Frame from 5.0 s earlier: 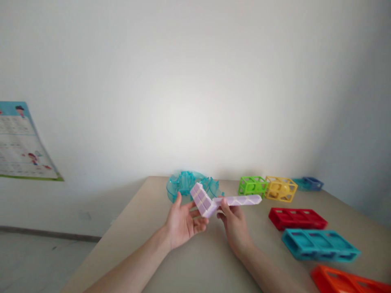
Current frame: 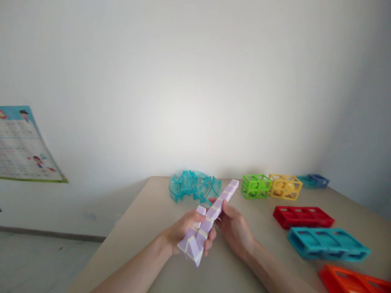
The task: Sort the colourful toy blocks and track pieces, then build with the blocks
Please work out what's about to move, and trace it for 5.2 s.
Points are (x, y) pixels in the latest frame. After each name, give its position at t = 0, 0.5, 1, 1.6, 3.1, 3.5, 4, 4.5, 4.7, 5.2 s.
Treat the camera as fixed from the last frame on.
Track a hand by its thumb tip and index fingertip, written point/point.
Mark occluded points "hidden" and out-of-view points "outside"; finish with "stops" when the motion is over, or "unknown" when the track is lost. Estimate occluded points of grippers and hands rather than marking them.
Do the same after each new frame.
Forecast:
purple and white snake twist puzzle: (205, 228) (216, 223) (218, 216) (220, 209) (214, 213) (223, 210) (225, 203) (231, 209) (232, 207) (229, 204)
left hand: (206, 216)/(214, 228) (215, 216)/(213, 226) (211, 213)/(215, 216) (207, 211)/(204, 217) (203, 207)/(201, 211) (197, 202)/(192, 208) (194, 196)/(195, 202) (196, 197)/(200, 201) (196, 197)/(196, 200) (210, 218)/(209, 214)
right hand: (224, 199)/(212, 202) (228, 196)/(221, 199) (216, 203)/(219, 208) (216, 203)/(217, 210) (212, 210)/(211, 211) (214, 214)/(217, 208) (227, 202)/(225, 198) (215, 207)/(212, 202) (215, 206)/(213, 204) (226, 199)/(221, 208)

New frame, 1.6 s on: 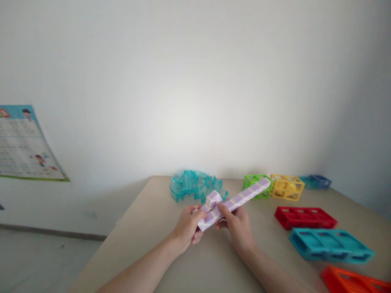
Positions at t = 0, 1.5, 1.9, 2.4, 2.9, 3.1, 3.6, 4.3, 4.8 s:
purple and white snake twist puzzle: (221, 209) (215, 213) (224, 210) (226, 203) (233, 208) (233, 207) (231, 204) (238, 193) (239, 195)
left hand: (208, 211)/(205, 217) (204, 207)/(202, 211) (198, 201)/(193, 208) (195, 196)/(196, 202) (197, 196)/(200, 201) (197, 197)/(197, 199) (211, 218)/(210, 214) (212, 226)/(206, 222) (211, 211)/(210, 216)
right hand: (217, 203)/(218, 209) (213, 209)/(212, 211) (215, 214)/(218, 208) (228, 202)/(226, 198) (216, 207)/(213, 202) (216, 206)/(214, 204) (227, 198)/(223, 208) (214, 205)/(220, 213) (220, 200)/(225, 210)

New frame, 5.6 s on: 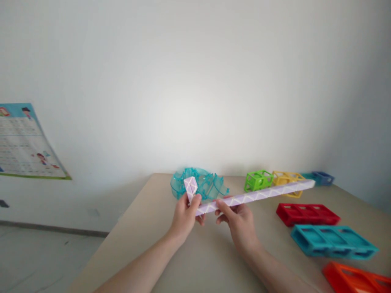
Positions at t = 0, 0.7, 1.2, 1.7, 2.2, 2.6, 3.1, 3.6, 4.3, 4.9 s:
purple and white snake twist puzzle: (239, 199) (241, 199) (250, 224) (242, 233) (254, 212) (259, 194) (267, 193) (258, 192) (270, 197) (263, 193)
left hand: (200, 194)/(199, 201) (199, 194)/(198, 202) (192, 191)/(191, 201) (185, 187)/(188, 196) (188, 187)/(191, 190) (204, 203)/(199, 212) (203, 197)/(202, 205) (208, 204)/(206, 212) (203, 200)/(203, 209) (209, 208)/(213, 200)
right hand: (217, 199)/(220, 202) (220, 198)/(223, 201) (213, 221)/(217, 213) (218, 222)/(219, 224) (225, 200)/(229, 195) (245, 189)/(244, 193) (244, 190)/(244, 193) (228, 196)/(235, 194) (226, 205)/(236, 199) (242, 191)/(245, 192)

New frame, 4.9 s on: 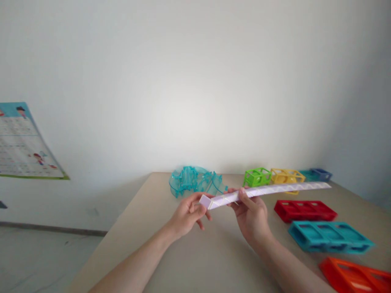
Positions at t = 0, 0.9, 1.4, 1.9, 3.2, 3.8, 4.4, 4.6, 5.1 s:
purple and white snake twist puzzle: (261, 190) (276, 191) (275, 195) (277, 193) (278, 193) (279, 196) (271, 197) (272, 196) (272, 192)
left hand: (207, 206)/(211, 198) (205, 198)/(207, 206) (200, 194)/(206, 208) (200, 194)/(205, 204) (199, 195)/(204, 205) (206, 202)/(209, 201) (208, 202)/(211, 203) (207, 201)/(211, 207) (205, 200)/(213, 213)
right hand: (240, 189)/(243, 189) (238, 190)/(247, 187) (235, 193)/(242, 191) (238, 190)/(246, 189) (236, 191)/(244, 190) (230, 196)/(233, 192) (232, 194)/(233, 193) stops

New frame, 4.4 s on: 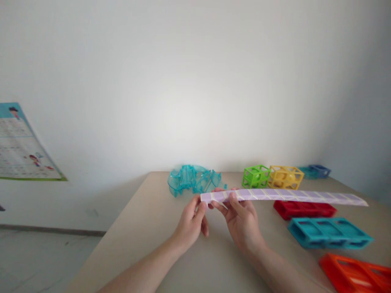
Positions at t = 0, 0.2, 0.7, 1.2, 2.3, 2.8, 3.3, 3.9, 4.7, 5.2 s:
purple and white snake twist puzzle: (270, 195) (271, 193) (271, 189) (263, 192) (273, 193) (278, 195) (262, 182) (255, 176) (207, 164) (208, 165)
left hand: (207, 201)/(210, 202) (206, 200)/(210, 206) (204, 199)/(212, 212) (211, 206)/(212, 206) (219, 217)/(218, 212) (213, 210)/(216, 212) (204, 208)/(208, 223) (209, 210)/(212, 221) (195, 190)/(211, 200) (203, 200)/(209, 203)
right hand: (230, 192)/(232, 192) (229, 193)/(231, 192) (229, 193)/(230, 193) (228, 194)/(231, 192) (229, 197)/(233, 195) (216, 203)/(222, 196) (222, 203)/(227, 194) (208, 183)/(214, 178) (183, 156)/(185, 160) (176, 187)/(174, 183)

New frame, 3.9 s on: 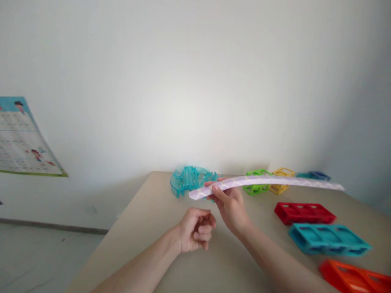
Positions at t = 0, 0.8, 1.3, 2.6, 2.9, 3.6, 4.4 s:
purple and white snake twist puzzle: (260, 180) (211, 167) stops
red magnetic tile box: (305, 214) (305, 214) (305, 214) (304, 213) (302, 212) (282, 196) (267, 189)
turquoise magnetic tile box: (329, 239) (329, 239) (329, 239) (327, 237) (322, 232) (296, 209) (277, 199)
orange magnetic tile box: (358, 278) (358, 278) (358, 278) (361, 265) (352, 257) (316, 226) (290, 214)
yellow magnetic tile box: (282, 180) (282, 180) (282, 180) (282, 180) (282, 180) (282, 180) (282, 172)
left hand: (212, 211)/(215, 222) (198, 192)/(213, 202) (206, 201)/(212, 205) (211, 207)/(220, 210) stops
right hand: (213, 185)/(218, 181) (187, 157)/(188, 161) (180, 187)/(178, 183) (294, 244)/(305, 205) (291, 240)/(301, 202) (277, 223)/(275, 191) (264, 184)/(264, 171)

